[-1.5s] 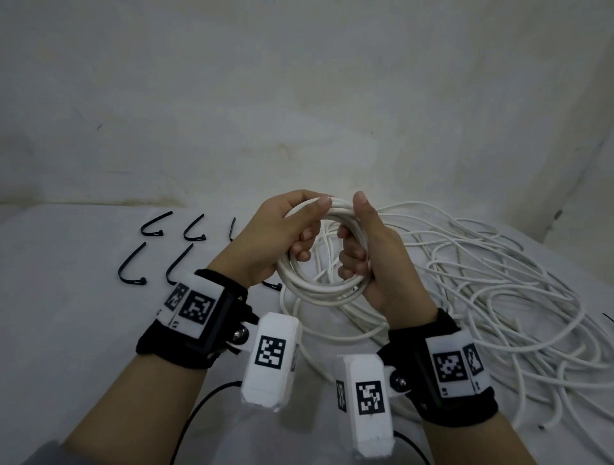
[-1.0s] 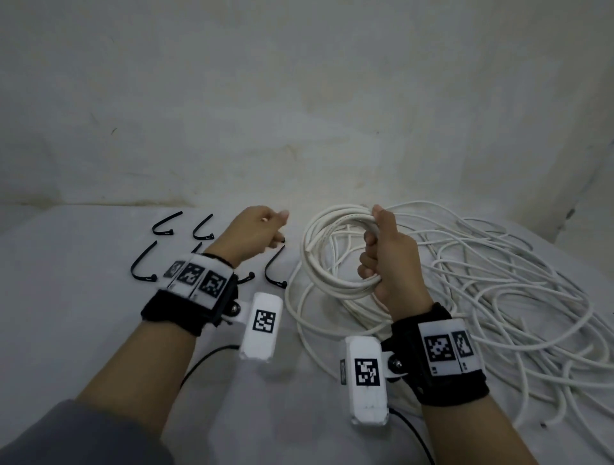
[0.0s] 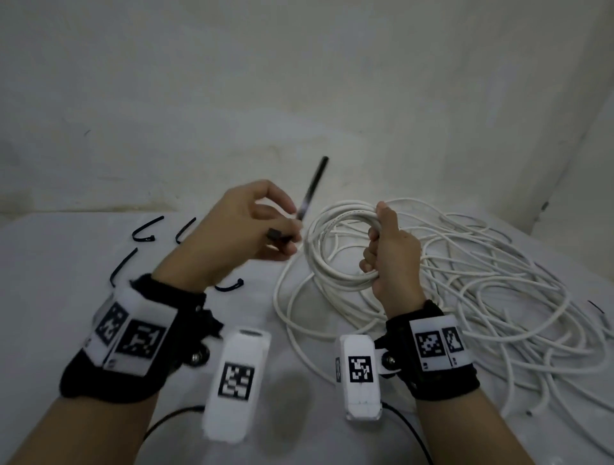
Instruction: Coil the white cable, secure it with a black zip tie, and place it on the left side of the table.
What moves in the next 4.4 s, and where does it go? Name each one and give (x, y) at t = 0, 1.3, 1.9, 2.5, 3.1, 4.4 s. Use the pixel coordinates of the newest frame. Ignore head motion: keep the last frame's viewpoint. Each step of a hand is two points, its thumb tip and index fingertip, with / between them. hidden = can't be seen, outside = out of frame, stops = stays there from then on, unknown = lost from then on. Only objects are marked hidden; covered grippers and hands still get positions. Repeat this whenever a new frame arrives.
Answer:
white cable coil: (345, 245) (333, 248) (314, 266) (302, 273) (294, 293) (300, 299)
black zip tie: (305, 205) (331, 233) (305, 216) (282, 211) (293, 242) (280, 271)
left hand: (300, 226)/(294, 217) (314, 269)/(335, 267) (319, 245)/(314, 227) (298, 226)/(301, 220) (293, 244)/(304, 241) (311, 243)/(304, 235)
right hand: (378, 204)/(371, 237) (353, 209)/(350, 230) (321, 218)/(329, 250) (312, 217)/(301, 237) (330, 216)/(338, 208) (318, 237)/(338, 226)

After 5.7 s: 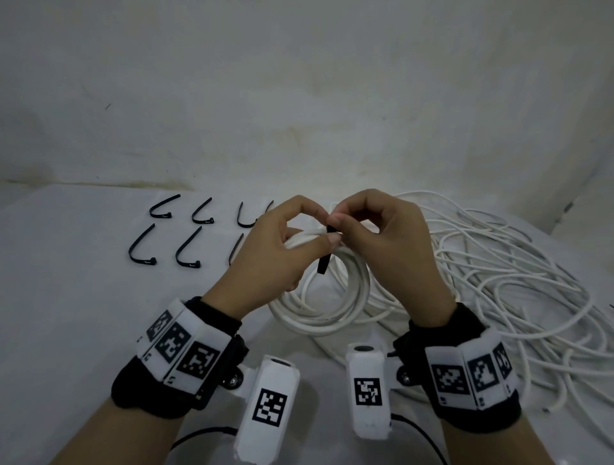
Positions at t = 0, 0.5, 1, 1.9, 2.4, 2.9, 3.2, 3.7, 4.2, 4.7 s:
white cable coil: (319, 284) (317, 298) (327, 300) (307, 263) (316, 254) (311, 248) (313, 238) (203, 214) (78, 206) (78, 209)
black zip tie: (327, 245) (334, 241) (339, 231) (300, 191) (318, 182) (309, 179) (305, 173) (211, 150) (80, 165) (89, 189)
left hand: (335, 231)/(328, 224) (336, 251)/(330, 241) (339, 247)/(335, 240) (245, 199)/(280, 250) (273, 205)/(290, 245) (287, 218)/(296, 232) (277, 209)/(301, 228) (181, 202)/(201, 196) (48, 202)/(65, 199) (60, 182)/(64, 200)
right hand: (330, 219)/(333, 220) (340, 206)/(346, 208) (344, 200)/(353, 205) (322, 217)/(330, 216) (330, 210)/(352, 214) (333, 243)/(319, 198) (340, 224)/(329, 188) (251, 189)/(245, 179) (171, 285)/(147, 284) (145, 318)/(120, 302)

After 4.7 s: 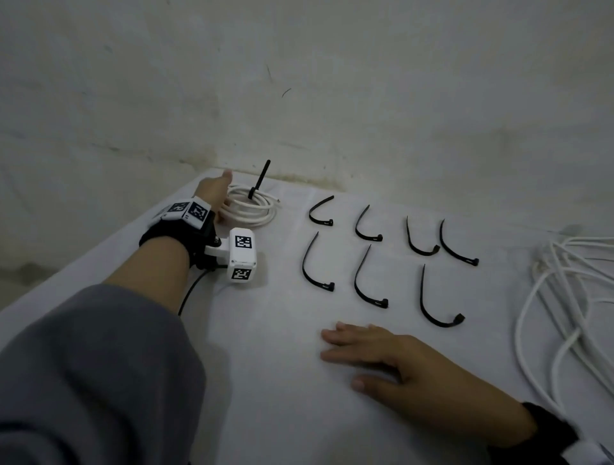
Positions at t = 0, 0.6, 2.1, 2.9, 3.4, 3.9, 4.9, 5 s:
white cable coil: (248, 205) (233, 190) (247, 197) stops
black zip tie: (258, 183) (239, 168) (268, 170) stops
left hand: (232, 173)/(228, 190) (231, 201)/(219, 183) (419, 241)/(427, 246) outside outside outside outside outside
right hand: (345, 379)/(317, 349) (349, 371)/(321, 338) (473, 382)/(443, 371) outside outside outside outside outside

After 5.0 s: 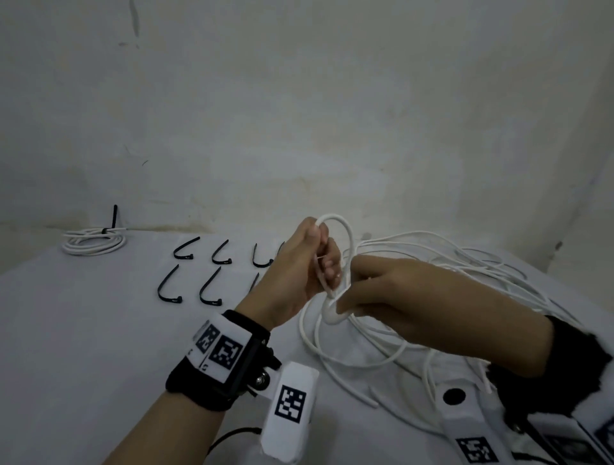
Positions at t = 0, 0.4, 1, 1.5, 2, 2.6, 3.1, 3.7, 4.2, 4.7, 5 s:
long white cable: (334, 267) (364, 275) (353, 276) (344, 276) (341, 273) (302, 249) (284, 238) (302, 252) (341, 297) (340, 281) (343, 280)
left hand: (318, 223)/(322, 246) (346, 243)/(360, 260) (326, 240)/(331, 267) (318, 234)/(307, 266) (312, 243)/(300, 265) (278, 224)/(268, 241) (249, 219)/(250, 234) (275, 224)/(280, 242) (326, 254)/(326, 275) (314, 244)/(315, 267) (330, 249)/(328, 269)
right hand: (357, 316)/(341, 317) (354, 249)/(356, 224) (335, 224)/(354, 254) (350, 228)/(368, 261) (342, 222)/(368, 255) (364, 246)/(351, 249) (393, 252)/(380, 247) (358, 300)/(346, 301) (329, 285)/(349, 264) (327, 245)/(345, 240) (333, 231)/(350, 255)

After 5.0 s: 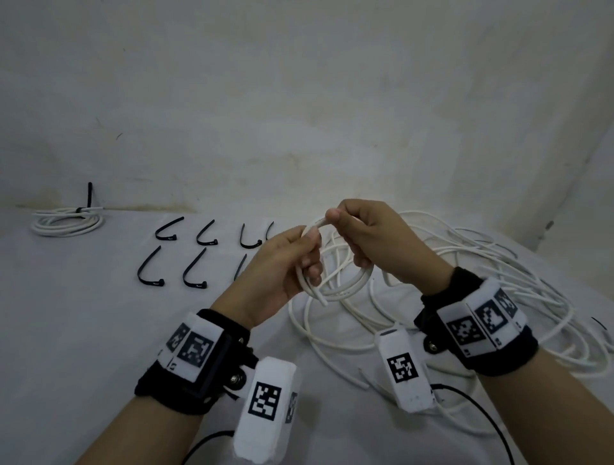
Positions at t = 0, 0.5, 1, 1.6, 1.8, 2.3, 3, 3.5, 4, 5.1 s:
long white cable: (334, 260) (333, 261) (345, 231) (366, 246) (368, 244) (359, 252) (333, 273) (324, 284) (319, 278) (297, 246)
left hand: (320, 227)/(318, 249) (307, 219)/(304, 245) (340, 266)/(352, 285) (337, 271)/(347, 259) (332, 260)/(348, 245) (316, 239)/(336, 239) (310, 244)/(328, 245) (308, 240)/(329, 257) (306, 238)/(326, 251) (268, 210)/(282, 227)
right hand: (324, 207)/(342, 234) (347, 204)/(360, 242) (374, 180)/(382, 220) (411, 212)/(401, 245) (420, 214)/(405, 247) (400, 220)/(397, 253) (361, 231)/(365, 263) (348, 235)/(354, 269) (339, 248)/(341, 251) (410, 231)/(404, 235)

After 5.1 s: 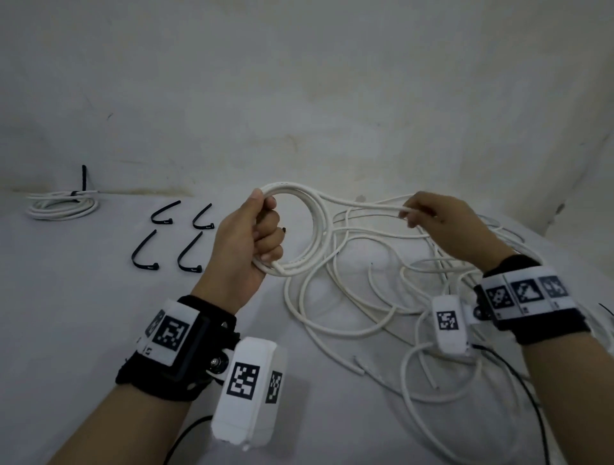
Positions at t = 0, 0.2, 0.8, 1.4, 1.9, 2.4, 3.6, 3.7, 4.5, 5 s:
long white cable: (291, 228) (283, 224) (256, 210) (317, 252) (322, 245) (313, 244) (267, 221) (263, 220) (256, 222) (307, 247)
left hand: (258, 190)/(272, 208) (248, 188)/(264, 205) (214, 183)/(231, 197) (299, 208)/(316, 234) (271, 191)/(294, 232) (297, 203)/(307, 214) (228, 185)/(229, 216) (224, 185)/(226, 217) (218, 190)/(230, 217) (284, 200)/(298, 222)
right hand: (410, 213)/(404, 217) (431, 183)/(434, 179) (383, 270)/(357, 264) (307, 257)/(303, 251) (311, 194)/(314, 185) (336, 219)/(302, 189) (359, 224)/(353, 224) (371, 232)/(359, 222) (364, 270)/(327, 280) (294, 243)/(301, 235)

